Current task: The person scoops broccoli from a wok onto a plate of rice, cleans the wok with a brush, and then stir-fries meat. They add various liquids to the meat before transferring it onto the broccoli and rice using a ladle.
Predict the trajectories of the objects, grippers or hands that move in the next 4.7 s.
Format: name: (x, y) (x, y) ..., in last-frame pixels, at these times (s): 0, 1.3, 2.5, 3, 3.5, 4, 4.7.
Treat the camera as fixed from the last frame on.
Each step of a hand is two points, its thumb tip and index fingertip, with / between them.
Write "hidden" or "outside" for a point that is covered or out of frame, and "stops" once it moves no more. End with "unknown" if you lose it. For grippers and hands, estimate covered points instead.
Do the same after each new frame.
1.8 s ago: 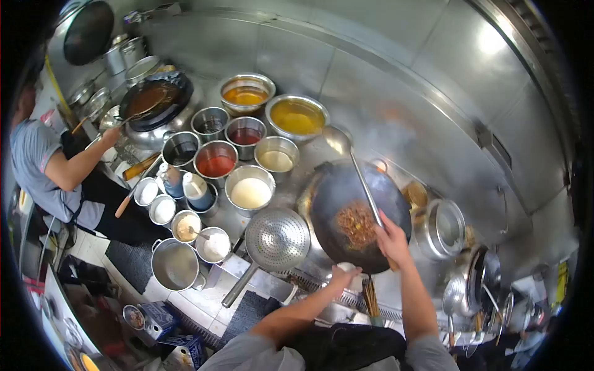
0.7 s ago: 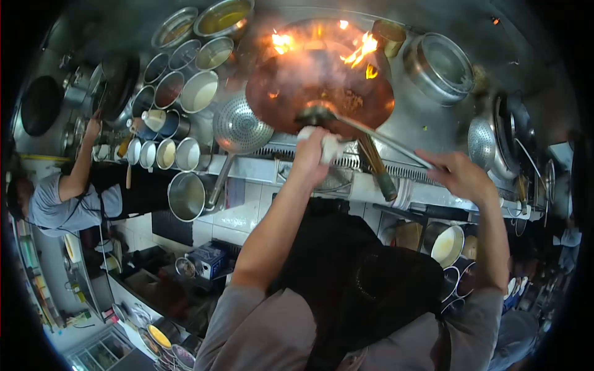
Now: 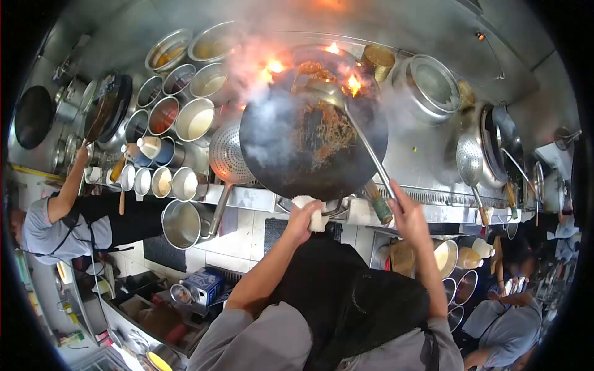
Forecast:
large black wok: (314, 130) (306, 111) (302, 109) (301, 102) (290, 105) (299, 109) hidden
long steel ladle with wooden grip: (365, 142) (343, 150) (359, 171) (351, 134) (357, 178) (354, 133) (232, 324)
folded white cloth: (311, 211) (298, 176) (289, 181) (284, 185) (287, 190) (299, 160) (276, 279)
portion of stir-fried meat: (323, 121) (306, 115) (318, 119) (283, 62) (317, 125) (277, 85) outside
left hand: (319, 195)/(318, 191) (303, 164)/(304, 165) (292, 172)/(285, 163) (292, 181)/(278, 168) (292, 182)/(276, 172) (301, 154)/(291, 152) (264, 281)/(264, 283)
right hand: (392, 199)/(394, 178) (358, 172)/(352, 159) (382, 210)/(377, 183) (402, 192)/(382, 165) (379, 209)/(374, 186) (393, 174)/(387, 159) (261, 309)/(240, 299)

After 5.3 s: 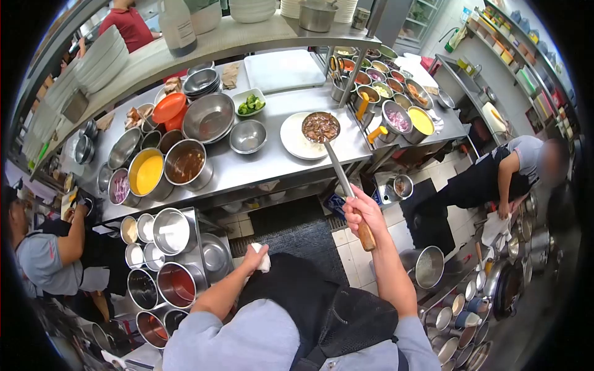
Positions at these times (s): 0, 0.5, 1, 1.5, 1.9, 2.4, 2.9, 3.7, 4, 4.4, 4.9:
long steel ladle with wooden grip: (340, 173) (339, 160) (283, 118) (271, 112) (276, 108) (276, 105) (271, 109) (361, 163) (445, 325) outside outside
folded white cloth: (262, 258) (276, 244) (256, 232) (247, 219) (249, 218) (251, 219) (260, 223) (277, 230) (327, 264) (380, 326) (389, 337)
portion of stir-fried meat: (320, 127) (313, 120) (259, 91) (249, 97) (251, 98) (249, 99) (250, 103) (250, 103) (250, 103) hidden hidden
left hand: (267, 243)/(255, 244) (283, 232)/(270, 231) (260, 217)/(250, 218) (250, 204)/(240, 208) stops
right hand: (351, 195)/(349, 181) (354, 180)/(348, 165) (292, 134)/(293, 123) (281, 132)/(284, 119) (288, 130)/(289, 114) (287, 125)/(290, 112) (287, 134)/(284, 116) (379, 222)/(372, 204) outside/(409, 356) outside outside

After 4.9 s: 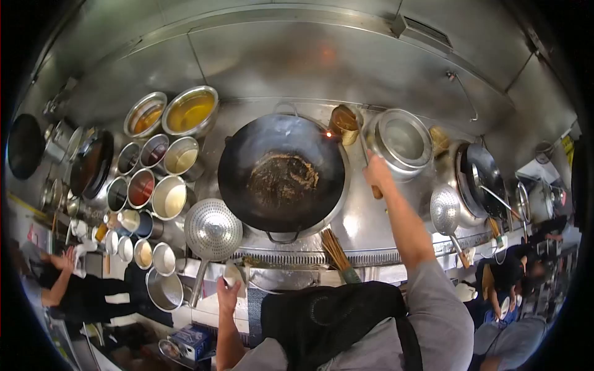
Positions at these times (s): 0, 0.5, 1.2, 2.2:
long steel ladle with wooden grip: (362, 144) (413, 161) (412, 200) (459, 184)
left hand: (239, 281)/(230, 275) (240, 286)/(226, 271) (334, 164)/(326, 155) (289, 232)/(288, 225)
right hand: (367, 161)/(370, 142) (408, 194)/(418, 176) (426, 232)/(421, 216) (451, 202)/(458, 192)

